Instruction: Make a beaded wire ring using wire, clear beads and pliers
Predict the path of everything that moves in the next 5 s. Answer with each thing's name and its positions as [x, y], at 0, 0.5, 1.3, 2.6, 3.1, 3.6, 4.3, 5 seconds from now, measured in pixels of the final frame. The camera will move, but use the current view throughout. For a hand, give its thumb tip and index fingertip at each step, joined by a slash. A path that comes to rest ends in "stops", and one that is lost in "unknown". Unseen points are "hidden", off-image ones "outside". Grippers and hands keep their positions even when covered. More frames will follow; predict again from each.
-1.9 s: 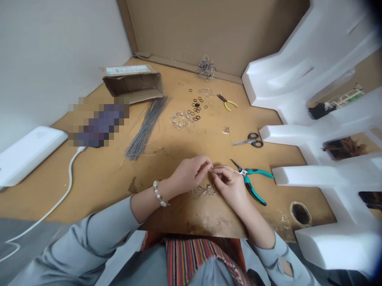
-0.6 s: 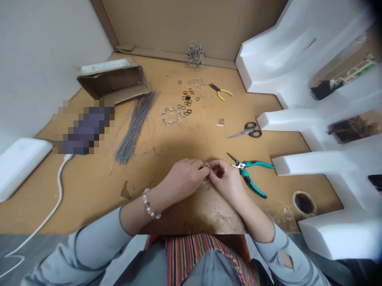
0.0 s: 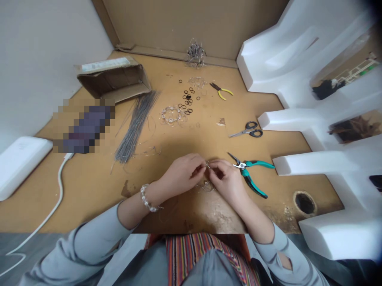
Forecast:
beaded wire ring: [206, 178] [199, 182] [198, 184] [204, 179] [204, 181] [199, 180] [198, 183] [203, 179]
green-handled needle-nose pliers: [247, 169] [247, 169] [247, 169] [246, 168] [250, 171] [248, 179] [236, 180] [236, 182]
left hand: [203, 169]/[202, 172] [202, 159]/[199, 163] [206, 164]/[205, 169] [200, 152]/[204, 158] [200, 154]/[203, 160] [200, 153]/[204, 160] [200, 155]/[205, 162] [202, 160]/[208, 166]
right hand: [213, 170]/[207, 169] [212, 170]/[206, 171] [209, 172]/[205, 173] [233, 172]/[232, 161] [251, 183]/[252, 162] [255, 188]/[250, 174] [243, 187]/[242, 177] [241, 191]/[246, 186]

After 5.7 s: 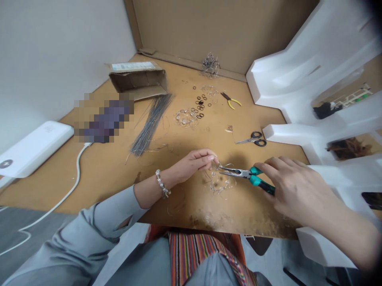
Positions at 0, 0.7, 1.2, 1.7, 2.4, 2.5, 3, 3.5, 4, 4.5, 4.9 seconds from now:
beaded wire ring: [219, 176] [219, 178] [219, 177] [217, 177] [214, 184] [216, 180] [216, 173] [214, 166] [209, 163] [209, 170] [209, 173]
green-handled needle-nose pliers: [254, 176] [245, 165] [240, 165] [248, 161] stops
left hand: [214, 157]/[218, 164] [215, 160]/[217, 166] [215, 160]/[217, 167] [213, 158]/[216, 161] [215, 161]/[212, 162] [213, 165]/[209, 164] [205, 163]/[203, 166] [208, 153]/[206, 158] [208, 147]/[208, 151] [211, 153]/[208, 159] [213, 156]/[210, 161]
right hand: [264, 183]/[259, 172] [241, 169]/[250, 166] [237, 168]/[244, 160] [214, 163]/[212, 159] [217, 158]/[219, 165] [221, 155]/[222, 163] [222, 157]/[223, 162] [216, 165]/[215, 167] [217, 163]/[215, 165] [220, 162]/[215, 163] [220, 166]/[216, 166]

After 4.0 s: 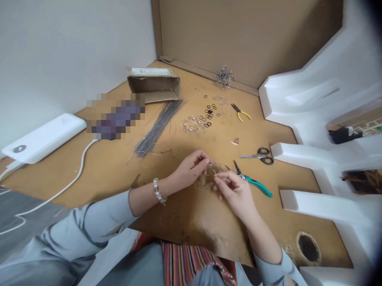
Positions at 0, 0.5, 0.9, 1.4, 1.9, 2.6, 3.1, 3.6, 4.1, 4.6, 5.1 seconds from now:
beaded wire ring: [210, 176] [209, 183] [209, 187] [214, 191] [211, 187] [212, 189] [213, 191] [214, 189] [213, 189] [211, 196] [214, 204]
left hand: [211, 160]/[210, 164] [214, 167]/[210, 172] [215, 170]/[211, 174] [219, 177]/[218, 180] [219, 175]/[215, 176] [220, 175]/[216, 181] [220, 177]/[216, 178] [219, 178]/[221, 177] [220, 179]/[217, 179] [215, 176]/[214, 178] [215, 179]/[213, 180]
right hand: [218, 178]/[216, 179] [222, 178]/[216, 177] [221, 181]/[216, 180] [224, 176]/[226, 181] [228, 178]/[223, 175] [226, 177]/[222, 177] [228, 177]/[224, 178] [228, 175]/[224, 177] [225, 178]/[222, 176] [220, 180]/[218, 182] [216, 181]/[216, 187]

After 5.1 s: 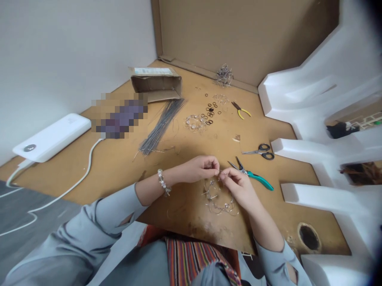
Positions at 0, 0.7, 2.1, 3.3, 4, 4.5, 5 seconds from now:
beaded wire ring: [219, 197] [215, 195] [214, 196] [214, 194] [213, 195] [209, 197] [211, 185]
green-handled needle-nose pliers: [249, 176] [249, 176] [255, 185] [249, 180] stops
left hand: [220, 173]/[218, 174] [223, 171]/[219, 170] [220, 173]/[218, 174] [216, 174]/[221, 174] [216, 174]/[220, 173] [224, 179]/[224, 178] [226, 169]/[225, 167]
right hand: [220, 175]/[221, 181] [217, 185]/[217, 182] [256, 194]/[257, 179] [219, 181]/[218, 180] [221, 183]/[224, 187] [219, 185]/[221, 186] [245, 196]/[252, 175]

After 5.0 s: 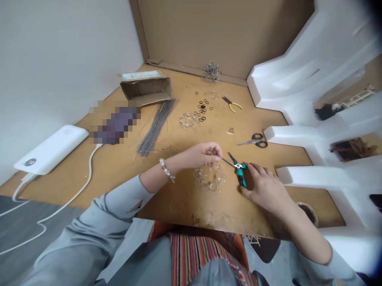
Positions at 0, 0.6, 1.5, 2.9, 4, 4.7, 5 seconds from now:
green-handled needle-nose pliers: [243, 170] [255, 181] [235, 176] [248, 178] [248, 168] stops
left hand: [220, 160]/[220, 158] [217, 160]/[218, 158] [220, 158]/[223, 159] [218, 156]/[220, 157] [220, 161]/[215, 165] [211, 161]/[209, 165] [212, 162]/[210, 165]
right hand: [243, 184]/[247, 163] [259, 190]/[257, 176] [240, 184]/[244, 175] [248, 187]/[251, 174] [232, 174]/[228, 175] [226, 171]/[223, 174] [226, 172]/[224, 174]

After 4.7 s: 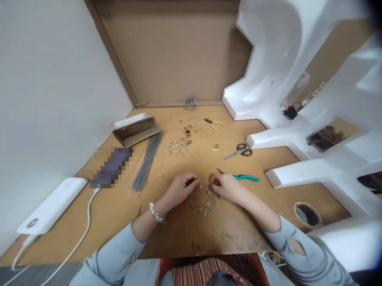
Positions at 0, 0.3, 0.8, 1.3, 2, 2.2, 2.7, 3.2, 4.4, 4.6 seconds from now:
beaded wire ring: [201, 200] [203, 199] [204, 194] [203, 195] [200, 194] [200, 195] [202, 196] [206, 195] [205, 188] [205, 186]
left hand: [199, 180]/[199, 185] [200, 181]/[200, 185] [196, 180]/[196, 185] [197, 179]/[197, 184] [194, 178]/[193, 184] [194, 178]/[193, 184] [196, 180]/[195, 184] [199, 180]/[201, 181] [200, 189]/[205, 183] [204, 193]/[205, 182]
right hand: [216, 187]/[214, 190] [216, 187]/[215, 190] [211, 180]/[208, 181] [209, 179]/[208, 181] [211, 192]/[201, 177] [209, 194]/[199, 180] [207, 187]/[201, 178] [209, 183]/[207, 184] [211, 184]/[207, 180] [210, 185]/[206, 180]

